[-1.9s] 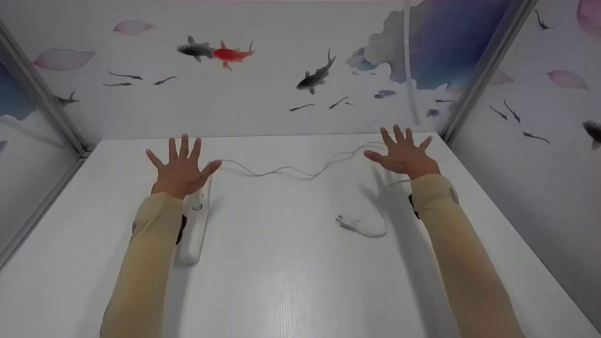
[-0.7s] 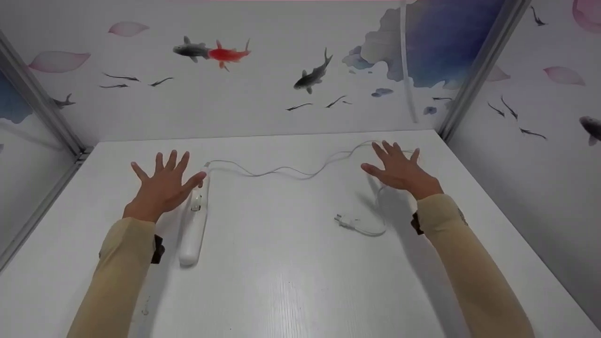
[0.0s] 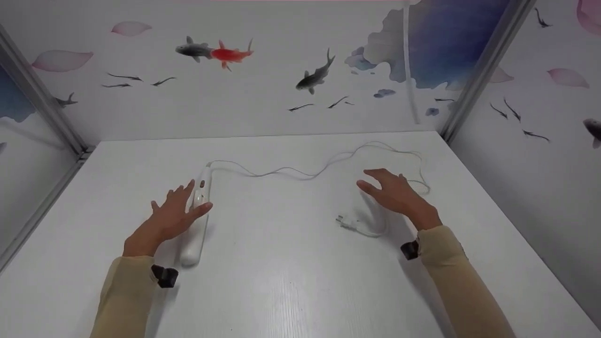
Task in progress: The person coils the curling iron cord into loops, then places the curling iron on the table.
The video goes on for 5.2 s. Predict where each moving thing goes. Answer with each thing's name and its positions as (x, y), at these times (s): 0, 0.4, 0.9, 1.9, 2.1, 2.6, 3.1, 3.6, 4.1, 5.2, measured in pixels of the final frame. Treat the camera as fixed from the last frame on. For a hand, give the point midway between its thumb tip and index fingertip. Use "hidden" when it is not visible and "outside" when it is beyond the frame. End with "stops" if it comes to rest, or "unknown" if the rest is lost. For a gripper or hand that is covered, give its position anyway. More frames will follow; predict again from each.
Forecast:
white curling iron with power cord: (197, 215) (197, 215) (197, 215) (198, 212) (198, 212) (198, 211) (194, 207) (192, 202) (190, 196) (196, 186)
left hand: (210, 193) (205, 194) (207, 203) (206, 212) (206, 212) (208, 212) (203, 208) (200, 202) (198, 198) (206, 182)
right hand: (366, 179) (356, 194) (351, 210) (355, 230) (355, 229) (352, 231) (351, 229) (356, 223) (377, 221) (420, 211)

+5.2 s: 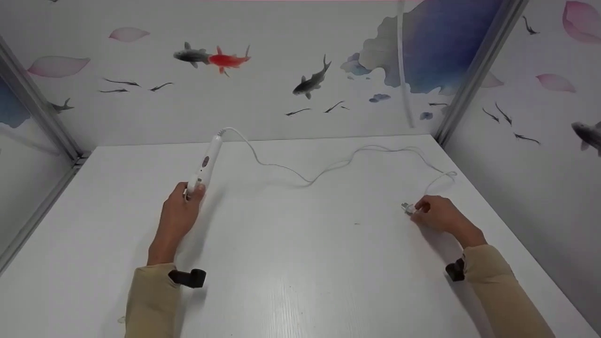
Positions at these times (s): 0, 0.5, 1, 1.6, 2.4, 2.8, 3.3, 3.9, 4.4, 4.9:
white curling iron with power cord: (194, 191) (198, 188) (208, 186) (222, 186) (234, 191) (237, 193) (234, 190) (250, 202) (272, 225) (270, 229)
left hand: (205, 187) (210, 184) (223, 184) (236, 185) (247, 190) (250, 192) (247, 191) (264, 204) (281, 229) (278, 235)
right hand: (416, 213) (432, 212) (437, 212) (422, 204) (347, 194) (321, 186) (323, 201) (304, 233) (303, 220) (313, 203)

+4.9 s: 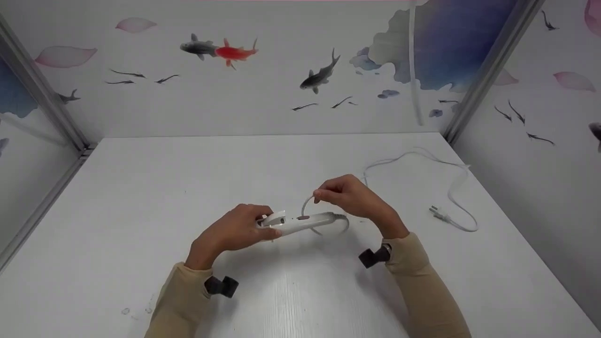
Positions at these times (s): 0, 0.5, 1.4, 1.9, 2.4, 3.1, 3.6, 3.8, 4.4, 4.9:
white curling iron with power cord: (275, 225) (257, 205) (278, 229) (280, 228) (269, 218) (266, 213) (278, 228) (280, 229) (276, 219) (264, 207)
left hand: (283, 231) (266, 211) (286, 235) (285, 233) (274, 223) (273, 218) (286, 233) (286, 234) (284, 224) (274, 210)
right hand: (319, 200) (320, 208) (330, 230) (325, 211) (318, 224) (327, 229) (329, 215) (326, 212) (322, 201) (320, 206)

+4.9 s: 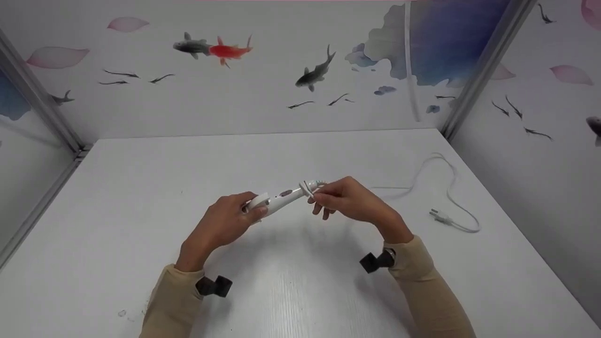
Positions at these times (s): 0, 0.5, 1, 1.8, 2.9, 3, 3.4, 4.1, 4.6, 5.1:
white curling iron with power cord: (260, 207) (259, 207) (264, 211) (277, 225) (266, 207) (266, 207) (263, 205) (264, 206) (266, 209) (271, 216)
left hand: (270, 210) (269, 209) (272, 215) (285, 234) (275, 216) (274, 215) (273, 211) (273, 213) (276, 215) (280, 223)
right hand: (316, 204) (320, 216) (327, 218) (330, 208) (320, 196) (319, 196) (316, 206) (319, 215) (320, 215) (329, 211)

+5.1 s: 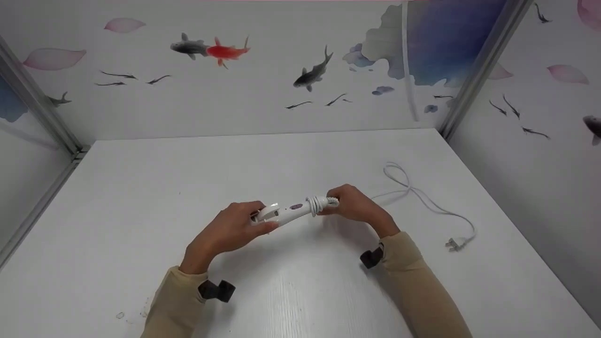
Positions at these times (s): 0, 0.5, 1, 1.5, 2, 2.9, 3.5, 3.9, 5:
white curling iron with power cord: (269, 217) (273, 222) (274, 227) (277, 224) (265, 206) (263, 203) (272, 215) (278, 225) (261, 206)
left hand: (278, 224) (281, 229) (282, 235) (285, 231) (275, 212) (272, 205) (282, 218) (288, 231) (273, 205)
right hand: (327, 212) (327, 201) (323, 207) (315, 198) (316, 192) (320, 212) (325, 210) (322, 202) (310, 197)

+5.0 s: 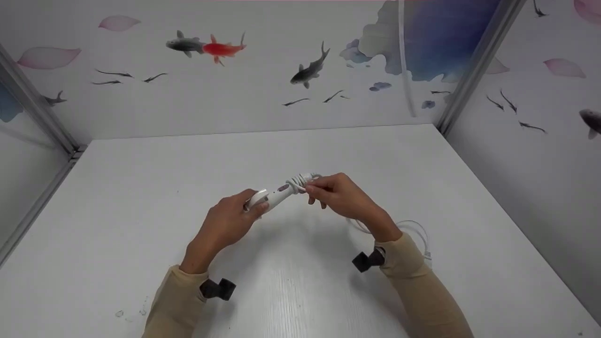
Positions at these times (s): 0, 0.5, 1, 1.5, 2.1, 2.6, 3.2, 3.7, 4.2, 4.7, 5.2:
white curling iron with power cord: (259, 203) (249, 192) (251, 192) (260, 198) (276, 219) (277, 220) (263, 200) (256, 193) (257, 193) (265, 202) (268, 214)
left hand: (271, 203) (259, 192) (261, 190) (272, 198) (287, 221) (286, 222) (274, 200) (267, 191) (269, 191) (278, 202) (279, 219)
right hand: (308, 194) (310, 207) (311, 205) (313, 191) (317, 194) (316, 190) (311, 182) (306, 187) (302, 199) (305, 199) (321, 196)

